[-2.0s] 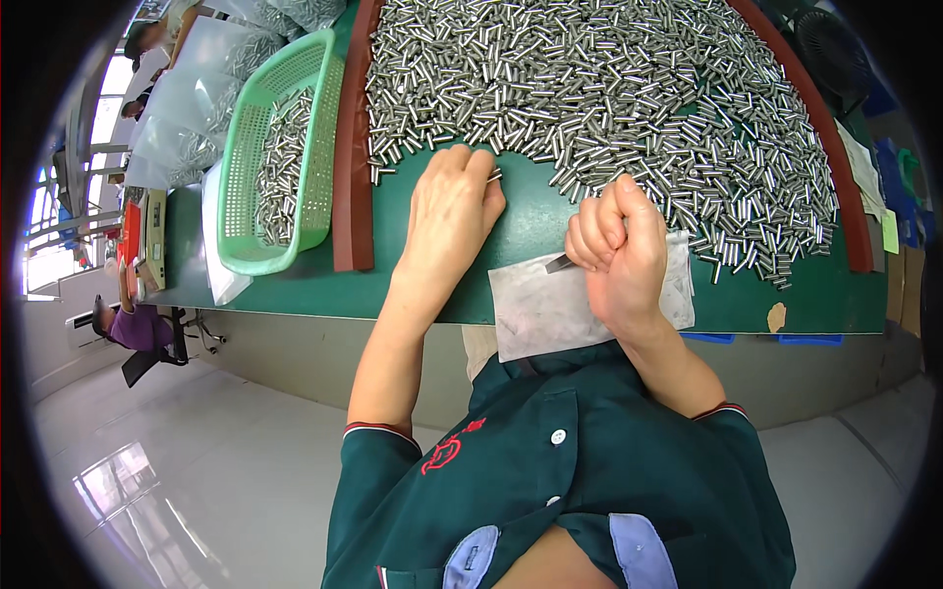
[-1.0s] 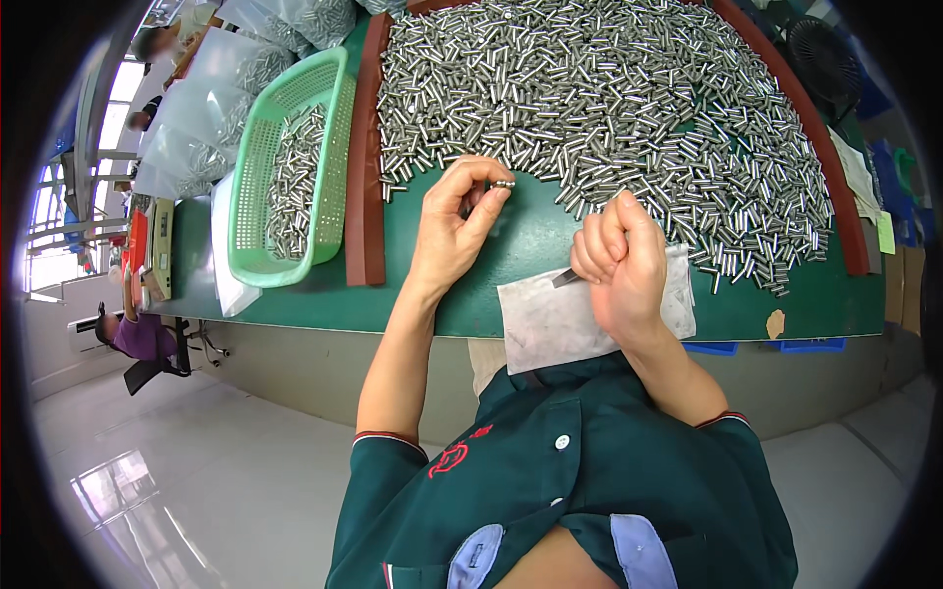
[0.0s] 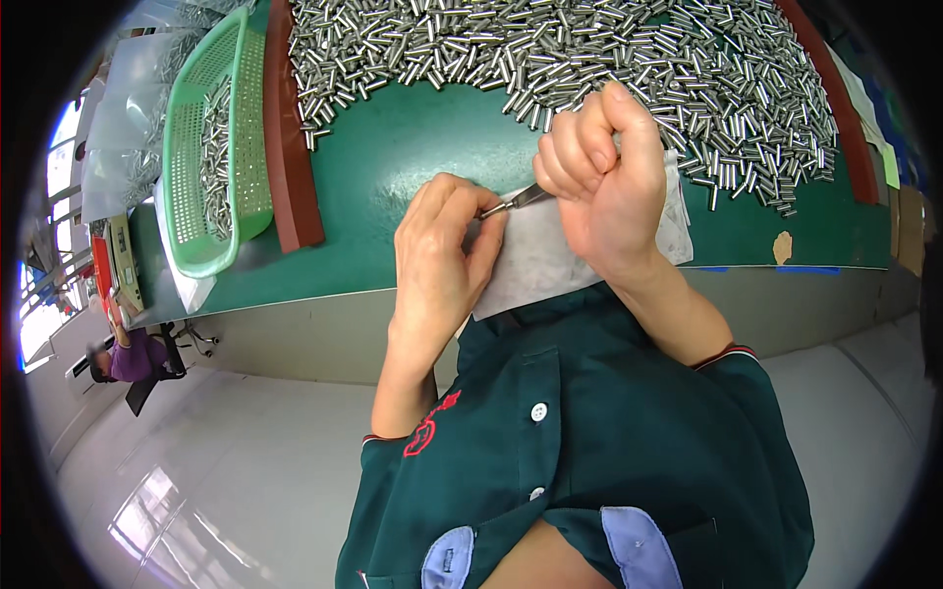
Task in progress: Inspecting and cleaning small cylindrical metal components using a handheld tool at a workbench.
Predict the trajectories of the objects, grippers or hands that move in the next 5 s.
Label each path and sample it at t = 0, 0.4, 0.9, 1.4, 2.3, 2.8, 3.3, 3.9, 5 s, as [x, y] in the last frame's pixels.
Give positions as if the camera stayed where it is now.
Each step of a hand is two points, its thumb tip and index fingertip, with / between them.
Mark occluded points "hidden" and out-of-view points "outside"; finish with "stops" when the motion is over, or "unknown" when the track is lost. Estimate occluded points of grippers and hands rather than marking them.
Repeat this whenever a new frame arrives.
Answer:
small metal cylinder: [494, 209] [495, 210] [471, 187] hidden hidden hidden hidden hidden hidden
small metal cylinder: hidden hidden hidden hidden hidden hidden hidden [445, 93] [413, 80]
left hand: [489, 215]/[483, 209] [490, 216]/[483, 212] [465, 196]/[463, 190] [368, 119]/[401, 144] [386, 100]/[407, 85] [381, 99]/[411, 87] [420, 107]/[426, 86] [436, 106]/[428, 102] [410, 87]/[413, 81]

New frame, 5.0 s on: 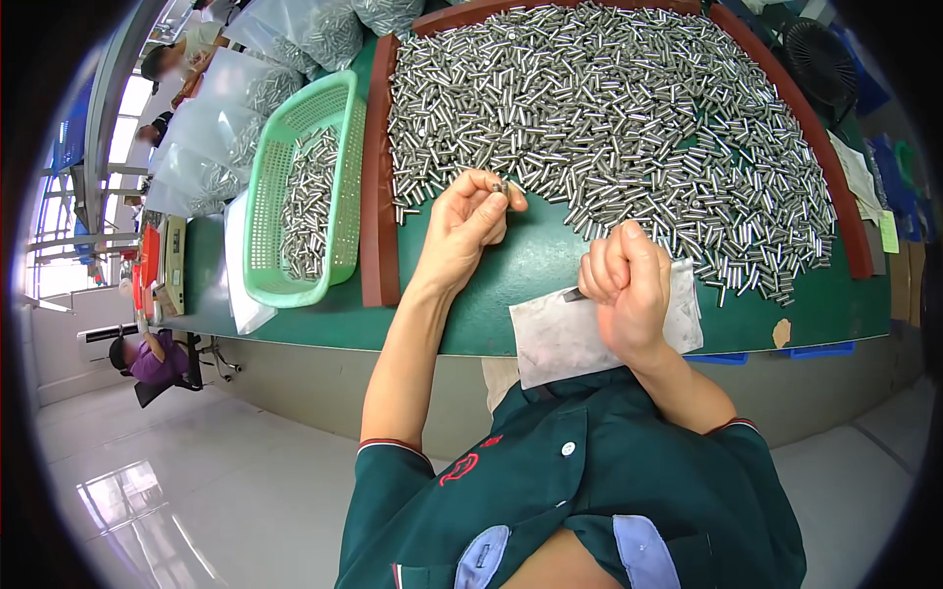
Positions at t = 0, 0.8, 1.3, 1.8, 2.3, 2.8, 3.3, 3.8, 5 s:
small metal cylinder: [501, 188] [514, 195] [527, 215] [556, 303] [551, 304] [557, 303] [557, 301] [498, 284] hidden
left hand: [498, 195]/[500, 188] [511, 200]/[529, 195] [525, 226]/[536, 229] [550, 316]/[552, 304] [547, 311]/[543, 308] [549, 312]/[545, 309] [550, 309]/[540, 314] [480, 268]/[508, 289] [494, 206]/[504, 191]
right hand: [625, 224]/[623, 281] [629, 222]/[624, 280] [632, 220]/[628, 278] [650, 218]/[641, 278] unknown

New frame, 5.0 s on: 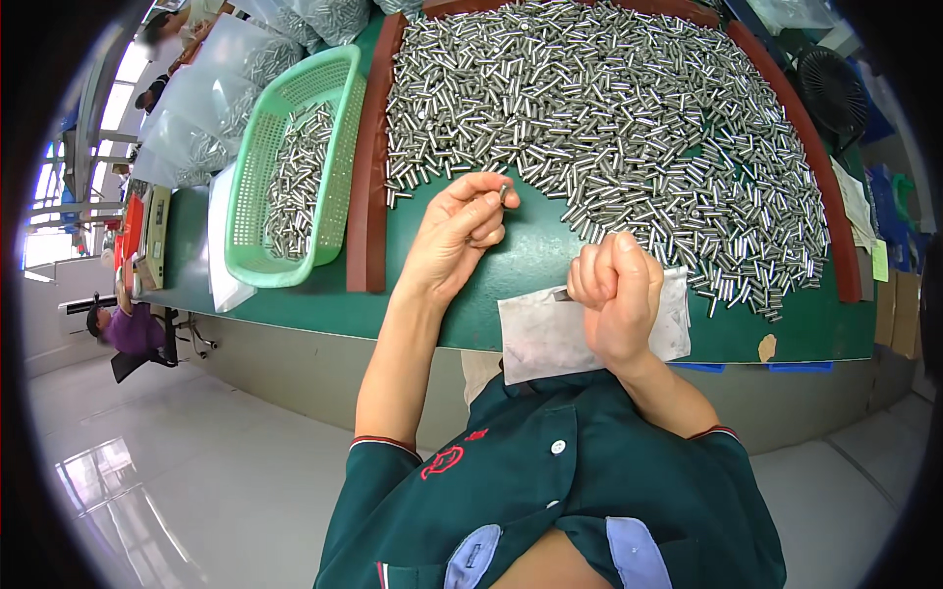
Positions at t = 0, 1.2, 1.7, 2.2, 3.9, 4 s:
left hand: [491, 197]/[503, 182] [487, 181]/[495, 186] [466, 175]/[495, 180] [503, 183]/[488, 178] [460, 178]/[481, 186] [463, 180]/[483, 190]

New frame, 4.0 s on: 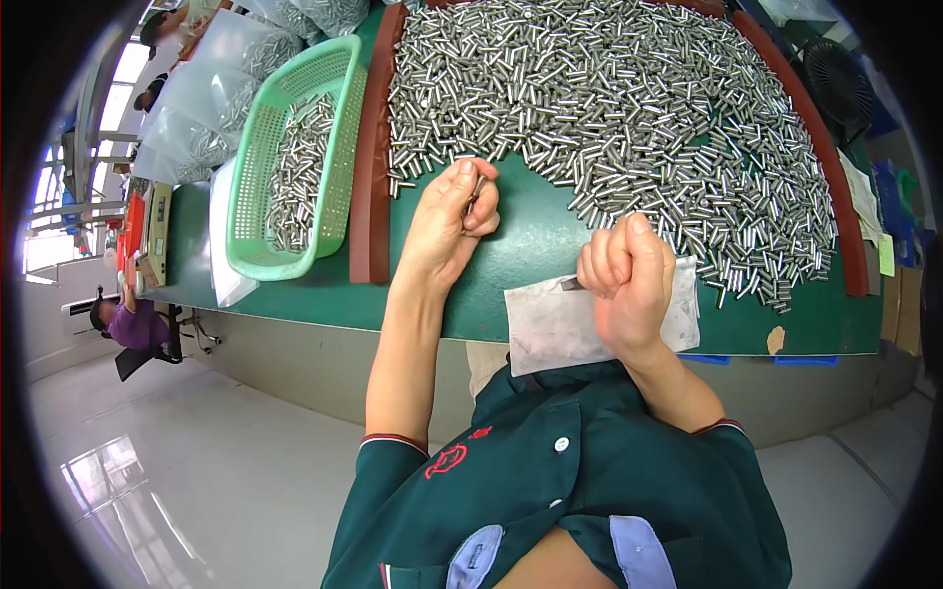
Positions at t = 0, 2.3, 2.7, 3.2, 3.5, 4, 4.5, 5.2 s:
small metal cylinder: hidden [552, 287] [553, 288] [546, 281] [519, 250] hidden hidden hidden
small metal cylinder: hidden hidden hidden hidden hidden [497, 150] [498, 154] [514, 193]
left hand: [467, 163]/[489, 173] [541, 295]/[534, 298] [541, 294]/[532, 301] [534, 282]/[529, 286] [501, 240]/[524, 242] [502, 154]/[489, 152] [487, 158]/[492, 156] [506, 195]/[515, 196]
right hand: [633, 219]/[622, 277] [652, 210]/[638, 269] [636, 219]/[622, 279] [622, 214]/[611, 273] [627, 211]/[614, 270] stops

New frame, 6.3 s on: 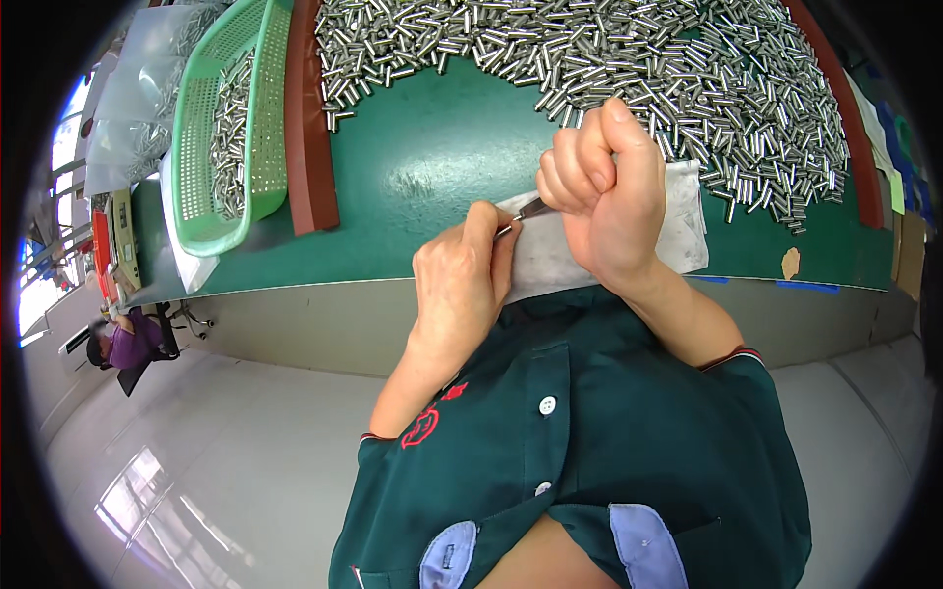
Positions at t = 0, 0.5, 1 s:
small metal cylinder: [505, 228] [507, 221] [449, 161]
left hand: [506, 228]/[493, 228] [505, 225]/[495, 222] [427, 151]/[460, 144]
right hand: [608, 102]/[605, 180] [564, 126]/[568, 201] [590, 103]/[585, 179]

